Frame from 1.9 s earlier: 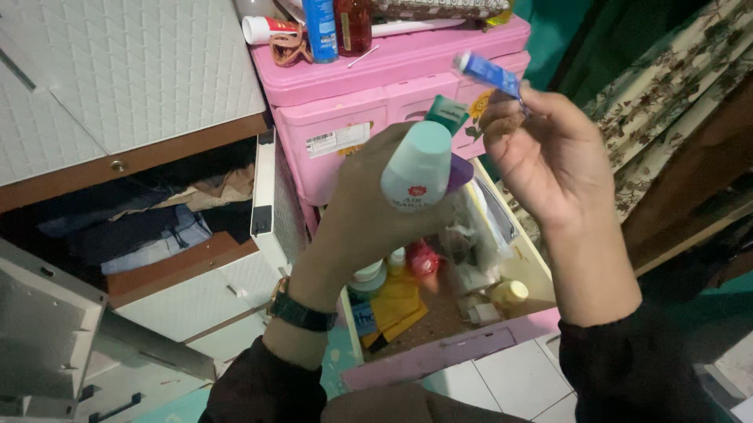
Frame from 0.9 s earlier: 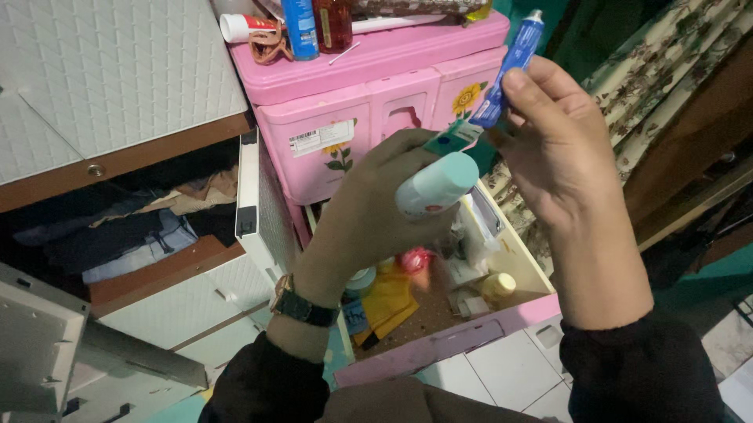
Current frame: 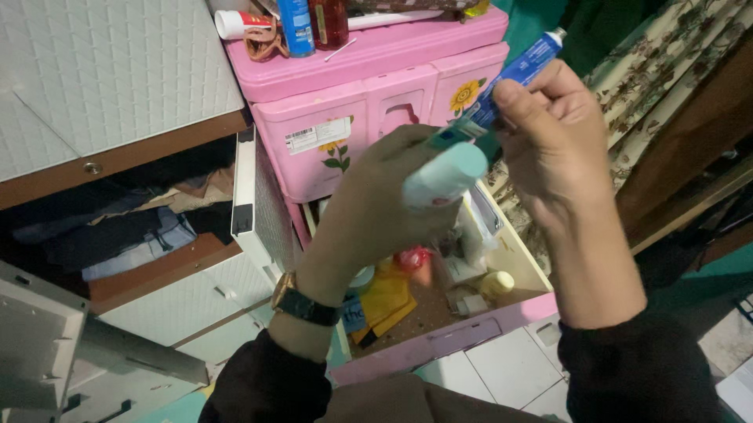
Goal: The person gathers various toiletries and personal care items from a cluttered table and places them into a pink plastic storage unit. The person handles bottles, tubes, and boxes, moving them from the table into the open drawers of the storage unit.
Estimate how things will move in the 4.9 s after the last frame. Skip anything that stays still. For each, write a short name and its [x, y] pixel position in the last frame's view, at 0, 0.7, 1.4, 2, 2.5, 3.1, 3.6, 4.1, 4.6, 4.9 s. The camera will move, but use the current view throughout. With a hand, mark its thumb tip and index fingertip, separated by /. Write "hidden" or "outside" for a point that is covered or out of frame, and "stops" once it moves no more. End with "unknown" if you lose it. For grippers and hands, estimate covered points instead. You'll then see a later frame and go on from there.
small blue tube: [518, 73] [517, 92] [490, 91] [491, 115] [455, 120] [444, 102] [411, 117] [432, 101] [452, 59] [437, 51]
Air Mawar rose water bottle: [440, 183] [438, 182] [472, 197] [473, 194] [461, 202] [439, 210] [438, 209] [430, 210] [404, 180] [402, 183]
purple container: hidden hidden hidden hidden hidden [472, 227] [465, 224] [465, 227] [448, 201] [445, 201]
green and white ointment box: [456, 136] [442, 133] [439, 141] [443, 146] [432, 160] [430, 156] [418, 180] [423, 158] [445, 138] [439, 143]
left hand: [457, 208]/[453, 151] [453, 205]/[438, 148] [470, 227]/[472, 182] [462, 222]/[458, 184] [466, 246]/[453, 202] [470, 251]/[460, 156] [468, 245]/[432, 192] [460, 251]/[448, 208] [436, 211]/[454, 168] [430, 219]/[459, 173]
right hand: [506, 87]/[515, 86] [488, 102]/[530, 102] [467, 104]/[508, 96] [465, 132]/[503, 122] [448, 147]/[462, 128] [442, 145]/[429, 109] [408, 157]/[428, 146] [439, 119]/[443, 132] [462, 63]/[446, 77] [441, 77]/[431, 77]

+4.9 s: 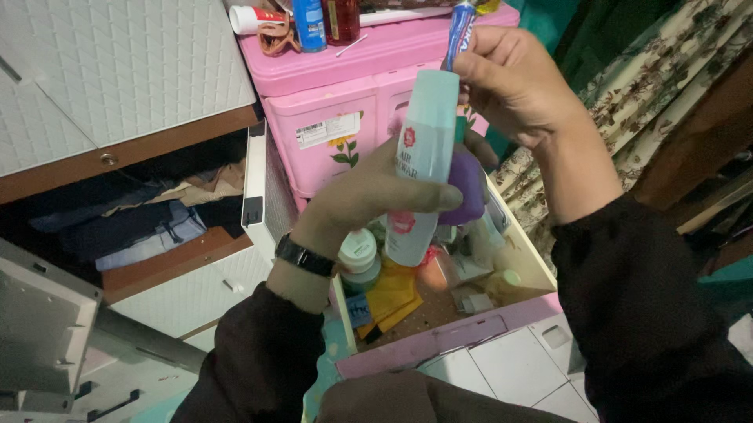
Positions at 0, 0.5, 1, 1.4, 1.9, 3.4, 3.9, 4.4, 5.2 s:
small blue tube: [459, 38] [447, 56] [438, 72] [427, 90] [404, 69] [454, 12] [456, 18] [451, 24] hidden
Air Mawar rose water bottle: [421, 169] [415, 164] [394, 165] [390, 173] [367, 150] [331, 133] [335, 155] [356, 167] [395, 278]
purple container: [464, 188] [455, 185] [434, 180] [428, 189] [404, 169] [356, 115] [355, 133] [372, 142] [474, 255]
green and white ointment box: [460, 129] [457, 129] [430, 128] [427, 143] [402, 122] [397, 29] [395, 34] [400, 34] hidden
left hand: [449, 204]/[478, 161] [441, 195]/[467, 142] [423, 182]/[428, 155] [410, 193]/[434, 160] [388, 168]/[409, 132] [359, 120]/[358, 135] [363, 140]/[361, 144] [378, 151]/[375, 150] [376, 255]/[377, 258]
right hand: [462, 63]/[451, 65] [437, 91]/[426, 82] [434, 110]/[427, 112] [427, 130]/[411, 119] [407, 101]/[404, 107] [436, 17]/[442, 17] [429, 30]/[432, 27] [450, 35]/[438, 27] [487, 241]/[470, 247]

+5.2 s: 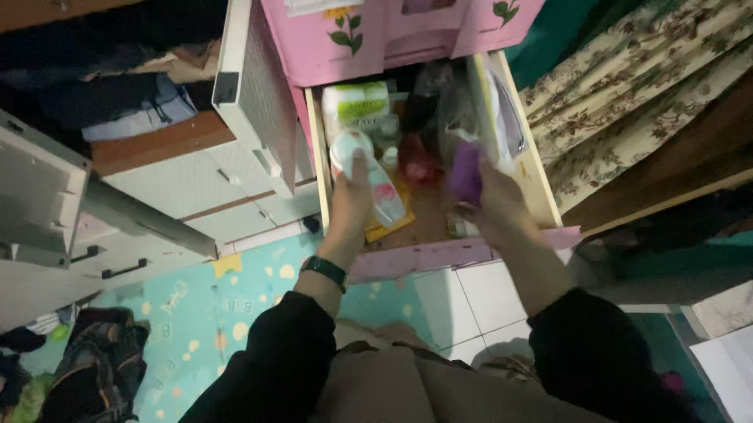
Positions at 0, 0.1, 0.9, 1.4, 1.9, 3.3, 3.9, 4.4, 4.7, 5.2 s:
Air Mawar rose water bottle: [374, 184] [362, 183] [336, 145] [342, 132] [400, 186] [403, 147] [399, 150] [386, 136] [386, 136] hidden
purple container: [466, 174] [473, 170] [413, 143] hidden hidden hidden hidden hidden hidden hidden
pink drawer with sunflower stickers: [424, 26] [424, 26] [424, 26] [424, 26] [424, 26] [424, 26] [424, 26] [424, 26] outside [467, 76]
left hand: [356, 154]/[360, 161] [339, 153]/[346, 151] [346, 144]/[340, 149] [356, 135]/[348, 131] [400, 206]/[399, 180] [337, 199]/[336, 181] [356, 162]/[364, 141] [355, 96]/[369, 77] [314, 47]/[324, 21] outside
right hand: [485, 161]/[464, 165] [483, 164]/[469, 165] [408, 142]/[406, 139] [416, 125]/[419, 126] [415, 191]/[414, 171] [404, 150]/[414, 137] [412, 152]/[416, 139] outside outside [482, 45]/[469, 59]

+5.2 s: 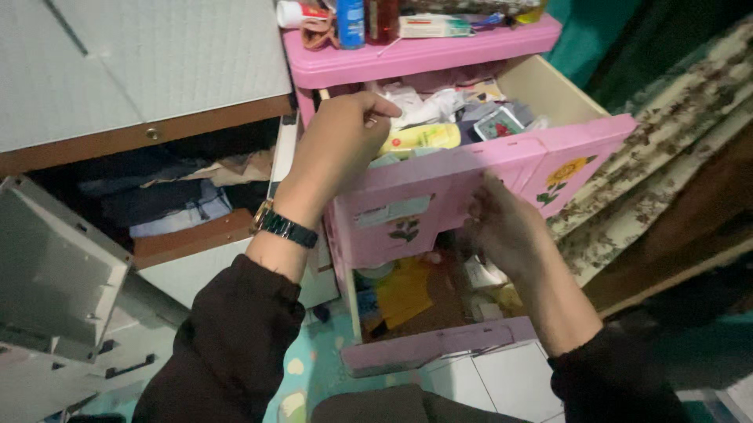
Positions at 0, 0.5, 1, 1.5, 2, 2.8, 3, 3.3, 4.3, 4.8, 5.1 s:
pink drawer with sunflower stickers: [482, 194] [495, 191] [460, 186] stops
crumpled white tissue: [424, 108] [449, 107] [446, 82] [436, 56] [386, 69] hidden hidden hidden hidden hidden hidden
yellow lotion bottle: [419, 139] [419, 139] [419, 139] [419, 139] [419, 139] [415, 147] [410, 140] [413, 55] [260, 101] [269, 116] [260, 111]
Enervon-C multivitamin packet: hidden hidden hidden hidden hidden hidden hidden hidden [349, 131] [386, 111] [287, 77]
left hand: [379, 126]/[389, 120] [430, 123]/[442, 90] [421, 97]/[410, 96] [427, 37]/[422, 17] [361, 36]/[382, 12] [371, 127]/[361, 123] [368, 125]/[360, 122] [392, 87]/[376, 34] [276, 82]/[266, 61] [275, 85]/[284, 92] [259, 68]/[281, 66]
right hand: [494, 174]/[484, 184] [500, 185]/[486, 189] [570, 160]/[578, 157] [439, 72]/[433, 37] [383, 44]/outside [433, 149]/[428, 130] [428, 148]/[433, 131] [423, 68]/[440, 55] [369, 108]/[364, 102] [376, 96]/[376, 94] [308, 94]/[300, 86]

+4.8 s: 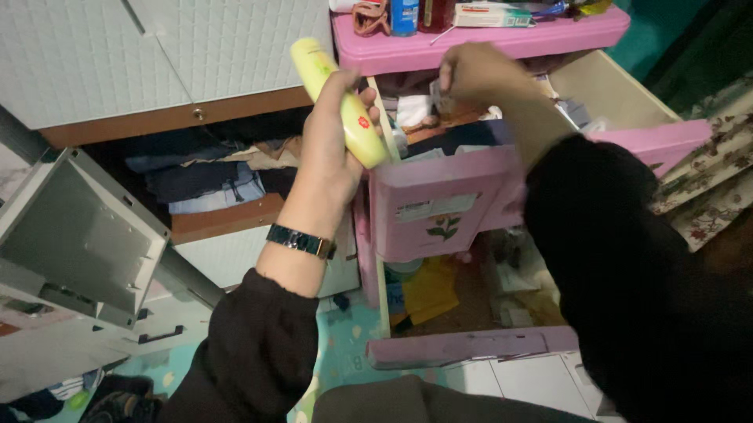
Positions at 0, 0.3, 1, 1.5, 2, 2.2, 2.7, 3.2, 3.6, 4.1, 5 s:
yellow lotion bottle: [339, 103] [334, 98] [301, 108] [357, 71] [383, 76] [331, 91] [294, 102] [304, 117] [306, 117] [322, 113] [443, 150]
Enervon-C multivitamin packet: [453, 103] [369, 66] [347, 94] [421, 94] [442, 110] [389, 106] [354, 107] [366, 106] [368, 108] [386, 105] [473, 217]
small green bottle with white cap: hidden hidden hidden [488, 66] hidden hidden hidden hidden hidden hidden [523, 147]
white tube with white cap: hidden hidden hidden hidden hidden hidden [457, 104] [466, 102] [474, 101] [528, 136] [651, 215]
bunch of pale medicine packets: [433, 154] hidden hidden hidden hidden hidden hidden hidden hidden hidden [598, 190]
left hand: [352, 72]/[357, 79] [343, 55]/[360, 52] [332, 83]/[336, 75] [409, 84]/[416, 67] [419, 98]/[447, 91] [360, 92]/[390, 81] [325, 95]/[348, 79] [339, 104]/[358, 84] [340, 105]/[359, 87] [364, 104]/[382, 87] [461, 204]/[473, 185]
right hand: [445, 87]/[444, 84] [391, 86]/[381, 76] [405, 141]/[426, 137] [518, 48]/[527, 62] [522, 19]/[519, 59] [514, 106]/[499, 106] [462, 136]/[465, 128] [429, 164]/[424, 140] [455, 133]/[457, 115] [432, 149]/[425, 129] [639, 193]/[617, 176]

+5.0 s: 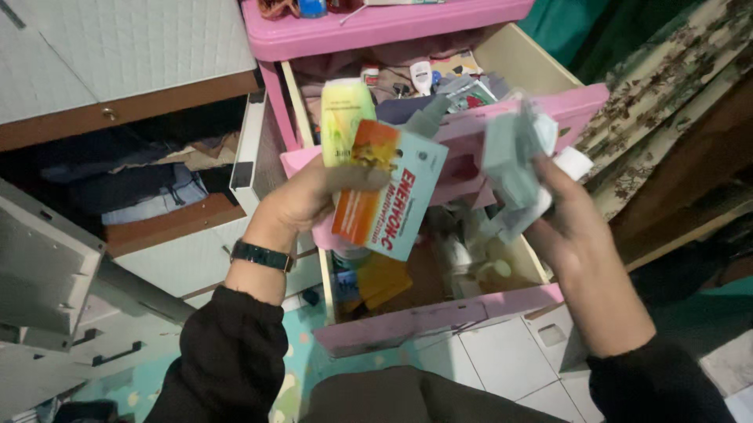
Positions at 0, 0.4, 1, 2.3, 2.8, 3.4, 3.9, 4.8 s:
pink drawer with sunflower stickers: [461, 159] [468, 156] [432, 96] [412, 102] stops
yellow lotion bottle: [346, 123] [351, 123] [340, 43] [300, 201] [286, 208] [283, 200] [270, 192] [263, 190]
Enervon-C multivitamin packet: [391, 190] [402, 180] [392, 75] [343, 186] [328, 191] [338, 194] [326, 189] [320, 191]
small green bottle with white cap: [428, 118] [425, 100] hidden hidden hidden hidden hidden hidden
white tube with white cap: [558, 176] [566, 165] [505, 93] [437, 226] [432, 207] hidden hidden [429, 245]
bunch of pale medicine packets: [514, 159] [517, 153] [468, 77] [395, 214] [390, 239] [401, 165] [398, 177] hidden
left hand: [375, 178]/[389, 160] [387, 178]/[396, 149] [377, 72]/[384, 54] [326, 184]/[353, 177] [312, 186]/[335, 178] [314, 192]/[332, 183] [307, 187]/[324, 179] [302, 193]/[311, 183]
right hand: [544, 157]/[527, 143] [546, 145]/[520, 127] [490, 67]/[476, 62] [411, 232]/[392, 175] [410, 230]/[396, 209] [397, 185]/[410, 170] [389, 167]/[395, 159] [437, 249]/[438, 243]

